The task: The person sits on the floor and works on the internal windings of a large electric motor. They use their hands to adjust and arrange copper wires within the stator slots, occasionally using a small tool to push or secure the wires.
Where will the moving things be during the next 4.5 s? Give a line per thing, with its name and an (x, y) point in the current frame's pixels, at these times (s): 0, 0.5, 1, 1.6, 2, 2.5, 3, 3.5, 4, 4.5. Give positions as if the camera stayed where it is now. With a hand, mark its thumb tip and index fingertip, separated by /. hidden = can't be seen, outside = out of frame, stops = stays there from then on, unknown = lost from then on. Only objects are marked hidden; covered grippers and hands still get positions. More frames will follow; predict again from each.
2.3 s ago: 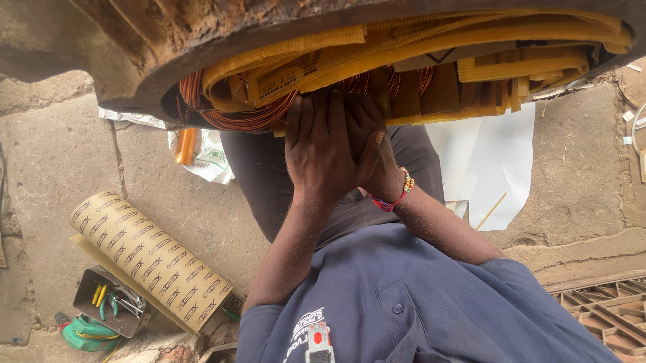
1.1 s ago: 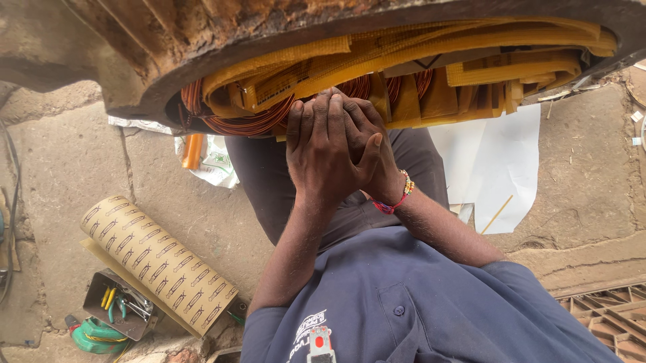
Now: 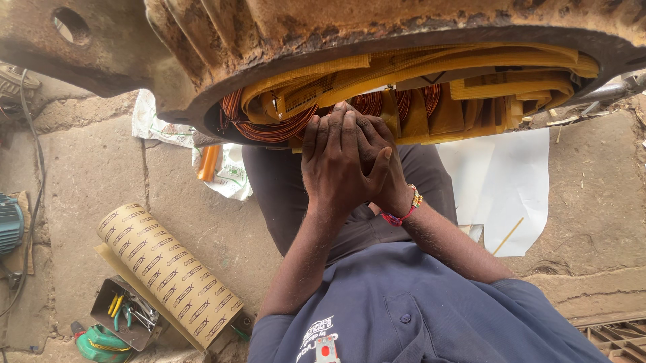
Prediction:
left hand: (386, 147)/(348, 110) (387, 148)/(347, 111) (387, 148)/(348, 111) (386, 149)/(348, 113) (393, 146)/(357, 109) (396, 144)/(361, 109) (397, 146)/(360, 108) (391, 153)/(354, 113) (391, 152)/(350, 112) (388, 153)/(348, 113)
right hand: (335, 151)/(335, 116) (336, 152)/(334, 116) (336, 151)/(335, 116) (336, 153)/(335, 116) (346, 151)/(345, 112) (350, 152)/(351, 111) (347, 152)/(346, 116) (345, 158)/(347, 116) (339, 158)/(340, 117) (340, 158)/(340, 119)

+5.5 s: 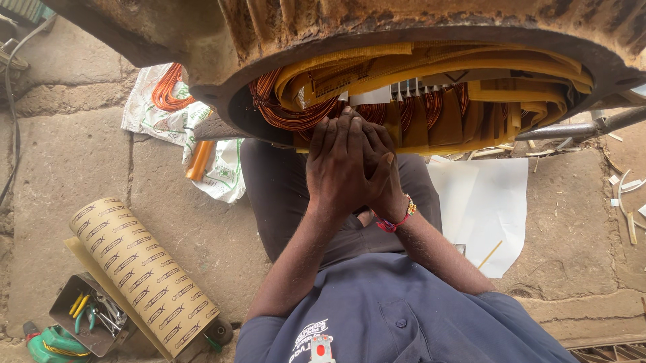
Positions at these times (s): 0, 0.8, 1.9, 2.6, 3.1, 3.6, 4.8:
left hand: (388, 156)/(354, 116) (388, 155)/(355, 115) (387, 155)/(353, 116) (393, 163)/(355, 114) (396, 167)/(345, 114) (390, 164)/(347, 123) (386, 140)/(380, 117)
right hand: (340, 154)/(344, 119) (339, 153)/(345, 118) (339, 152)/(345, 118) (339, 158)/(347, 123) (348, 152)/(353, 119) (343, 144)/(344, 131) (376, 157)/(378, 136)

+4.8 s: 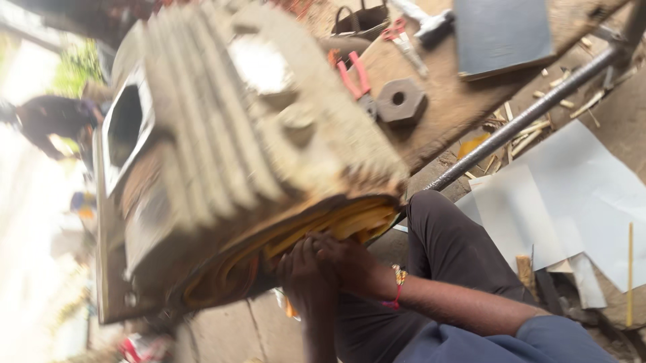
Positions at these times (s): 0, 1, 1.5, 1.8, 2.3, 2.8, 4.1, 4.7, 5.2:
left hand: (322, 251)/(310, 236) (315, 241)/(310, 238) (305, 241)/(305, 238) (315, 243)/(313, 239) (360, 235)/(357, 228) (361, 224)/(361, 217) (351, 239)/(344, 227) (312, 232)/(301, 216) (312, 237)/(303, 226)
right hand: (324, 269)/(315, 252) (344, 253)/(329, 239) (335, 247)/(308, 221) (338, 252)/(315, 235) (368, 242)/(357, 228) (380, 238)/(381, 220) (354, 264)/(335, 240) (328, 257)/(312, 225) (324, 259)/(312, 229)

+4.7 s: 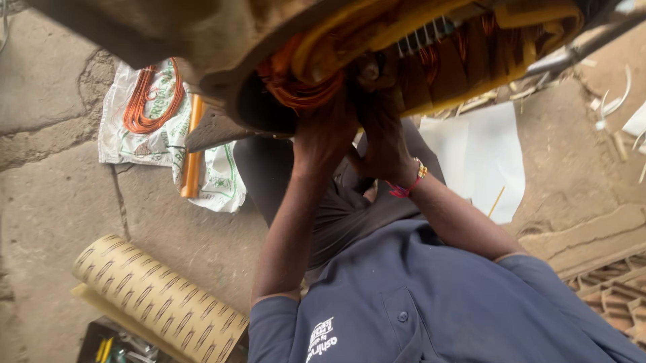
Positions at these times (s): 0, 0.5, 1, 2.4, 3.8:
left hand: (348, 106)/(346, 81) (350, 111)/(346, 92) (347, 112)/(345, 94) (350, 106)/(351, 93) (350, 109)/(351, 93)
right hand: (346, 143)/(358, 95) (347, 142)/(359, 98) (360, 133)/(362, 93) (366, 131)/(372, 95) (366, 128)/(369, 90)

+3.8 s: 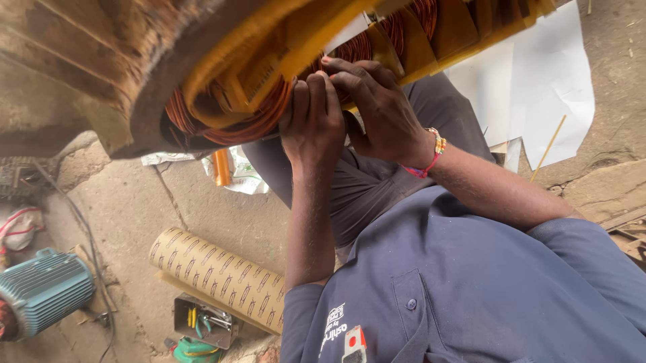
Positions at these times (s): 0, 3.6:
left hand: (325, 93)/(320, 75) (329, 90)/(322, 94)

